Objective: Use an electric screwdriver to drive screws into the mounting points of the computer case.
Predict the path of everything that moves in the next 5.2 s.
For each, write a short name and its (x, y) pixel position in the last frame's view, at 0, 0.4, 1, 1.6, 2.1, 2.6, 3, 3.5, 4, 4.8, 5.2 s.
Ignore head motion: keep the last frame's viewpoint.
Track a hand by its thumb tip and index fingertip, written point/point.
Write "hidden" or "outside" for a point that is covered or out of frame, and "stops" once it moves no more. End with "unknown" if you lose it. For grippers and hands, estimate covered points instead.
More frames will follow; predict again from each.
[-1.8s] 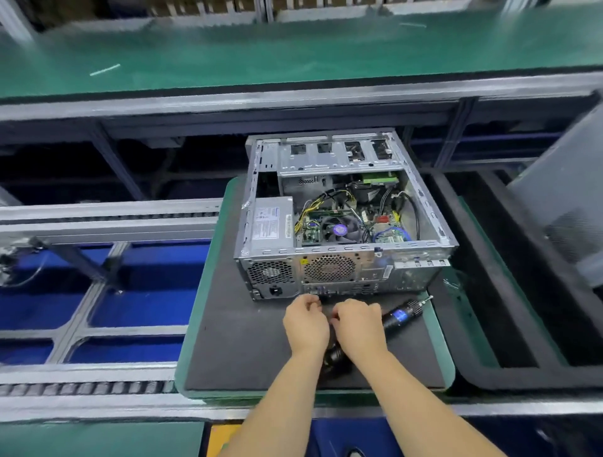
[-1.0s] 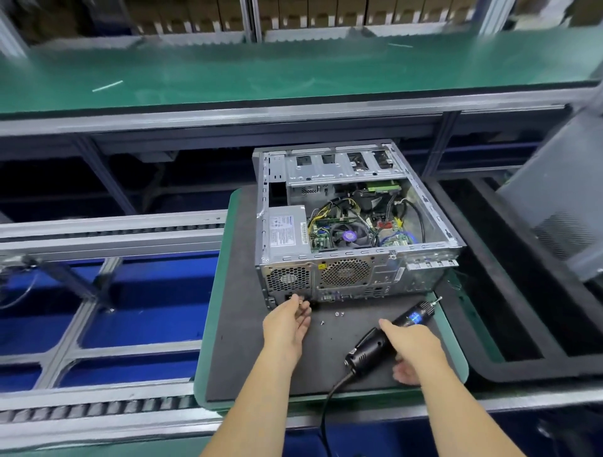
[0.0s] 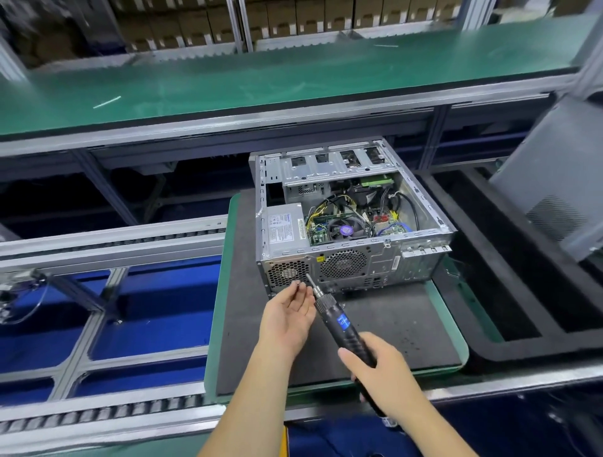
black electric screwdriver: (353, 347) (354, 345) (351, 340) (347, 350) (348, 350) (337, 347) (335, 347) (335, 347) (332, 345) (328, 344) (325, 344)
small silver screw: hidden (303, 272) (306, 273) (303, 271) (303, 270) (305, 265) (309, 257) stops
left hand: (302, 287)/(306, 285) (301, 275)/(303, 273) (305, 274)/(308, 274) (305, 274)/(310, 273) (305, 272)/(308, 272) (306, 267)/(310, 269) (283, 211)/(287, 203) (291, 225)/(288, 208) (291, 225)/(288, 208) (292, 225)/(289, 215) (306, 217)/(288, 207)
right hand: (339, 353)/(343, 352) (343, 351)/(349, 347) (340, 347)/(348, 346) (332, 348)/(337, 353) (332, 347)/(340, 358) (314, 366)/(324, 347) (312, 370)/(322, 347) (312, 368)/(323, 346) (309, 364)/(322, 346) (302, 356)/(316, 347) (296, 358)/(317, 355)

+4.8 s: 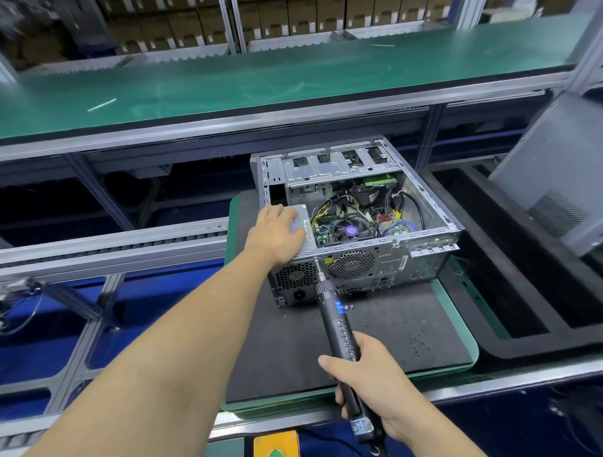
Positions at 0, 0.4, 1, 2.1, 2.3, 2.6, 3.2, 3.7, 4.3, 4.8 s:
black electric screwdriver: (343, 348) (342, 350) (343, 347) (342, 347) (341, 346) (340, 344) (358, 352) (417, 363) (402, 362) (405, 366)
small silver screw: hidden hidden hidden hidden hidden hidden hidden hidden (336, 316) (340, 302)
left hand: (297, 227)/(293, 217) (312, 219)/(292, 209) (314, 218)/(292, 211) (318, 223)/(293, 210) (317, 223)/(294, 213) (317, 225)/(295, 212) (312, 215)/(297, 217) (340, 304)/(334, 299) (332, 316)/(332, 311) (336, 309)/(340, 305)
right hand: (316, 360)/(328, 351) (310, 363)/(330, 359) (314, 358)/(332, 355) (314, 363)/(332, 357) (317, 362)/(333, 359) (314, 363)/(333, 356) (337, 363)/(353, 365) (403, 379)/(409, 372) (392, 376)/(400, 369) (393, 381)/(398, 371)

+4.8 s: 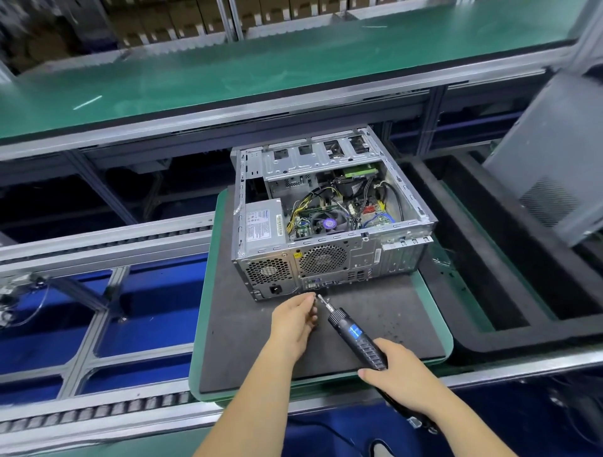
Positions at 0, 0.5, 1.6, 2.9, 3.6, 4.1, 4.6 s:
black electric screwdriver: (374, 359) (359, 359) (327, 362) (315, 356) (309, 350) (318, 358) (354, 364)
small silver screw: (317, 295) (303, 295) (300, 299) (288, 292) (285, 289) (295, 294) (293, 294)
left hand: (312, 302)/(317, 298) (302, 301)/(304, 298) (301, 301)/(306, 301) (265, 322)/(263, 312) (220, 255)/(222, 252) (247, 245)/(244, 232) (246, 236)/(249, 227)
right hand: (361, 374)/(368, 364) (346, 377)/(359, 368) (301, 386)/(316, 367) (298, 376)/(310, 360) (292, 372)/(304, 359) (307, 382)/(314, 366) (339, 379)/(348, 372)

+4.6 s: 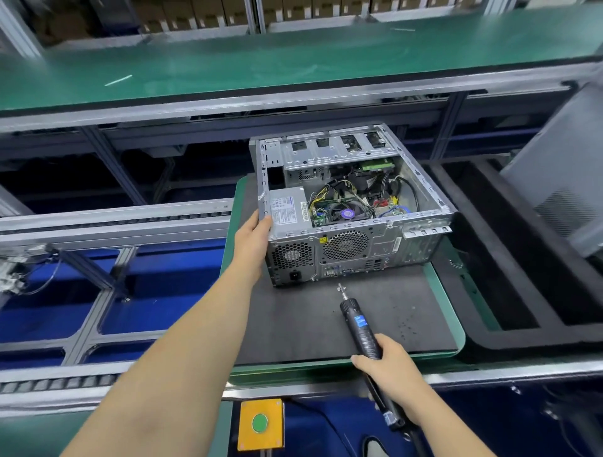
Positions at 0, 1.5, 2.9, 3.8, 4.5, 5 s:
black electric screwdriver: (369, 350) (346, 344) (317, 354) (312, 350) (297, 340) (290, 340)
small silver screw: (339, 289) (299, 281) (279, 291) (283, 289) (283, 283) (277, 277)
left hand: (273, 219)/(276, 210) (300, 288)/(303, 288) (279, 292)/(276, 294) (285, 288)/(286, 289) (280, 281)/(288, 285) (270, 284)/(289, 288)
right hand: (354, 363)/(363, 357) (332, 359)/(339, 348) (303, 368)/(310, 358) (295, 361)/(301, 349) (276, 361)/(291, 337) (270, 360)/(278, 342)

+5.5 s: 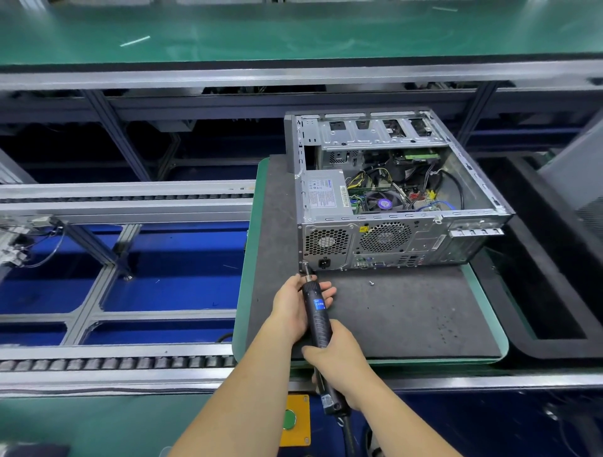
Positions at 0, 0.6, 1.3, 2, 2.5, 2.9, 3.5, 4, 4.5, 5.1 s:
black electric screwdriver: (322, 333) (428, 347) (399, 339) (389, 336) (347, 321) (340, 316) (331, 314) (324, 312) (320, 309) (333, 313)
small silver screw: (371, 284) (360, 277) (347, 269) (332, 265) (313, 237) (314, 230) stops
left hand: (303, 278)/(320, 281) (372, 279)/(367, 282) (341, 273)/(347, 270) (328, 264)/(336, 270) (313, 238)/(322, 241) (315, 234)/(326, 235) (324, 205)/(306, 198) (322, 210)/(314, 207) stops
right hand: (301, 354)/(310, 335) (409, 353)/(420, 354) (384, 348)/(393, 345) (371, 345)/(376, 340) (323, 329)/(331, 321) (308, 336)/(324, 309) (297, 337)/(315, 317) (304, 338)/(313, 322) (291, 331)/(309, 318) (314, 336)/(325, 314)

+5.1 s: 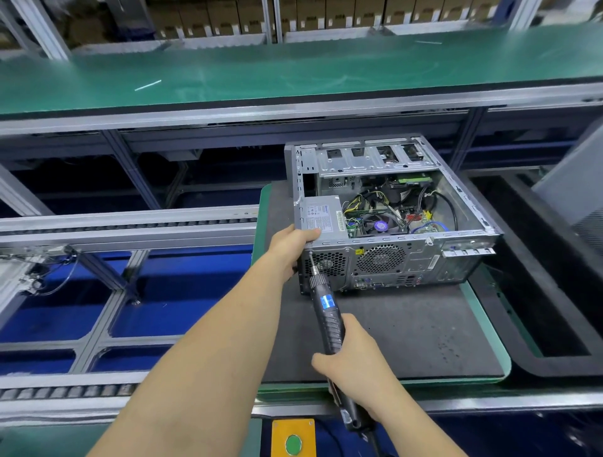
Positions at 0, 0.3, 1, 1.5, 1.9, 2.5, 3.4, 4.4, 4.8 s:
black electric screwdriver: (333, 335) (333, 335) (330, 338) (337, 343) (340, 345) (337, 344) (330, 335) (330, 336) (327, 340)
left hand: (320, 234)/(315, 230) (319, 233)/(314, 227) (310, 284)/(325, 315) (316, 284)/(334, 308) (318, 282)/(333, 302) (318, 279)/(334, 301) (328, 218)/(314, 239) (306, 216)/(309, 239) (327, 277)/(336, 309)
right hand: (315, 358)/(325, 336) (307, 350)/(322, 340) (314, 343)/(317, 320) (348, 374)/(329, 354) (353, 389)/(324, 359) (349, 384)/(323, 366) (295, 349)/(321, 321) (310, 340)/(314, 321) (318, 341)/(322, 312)

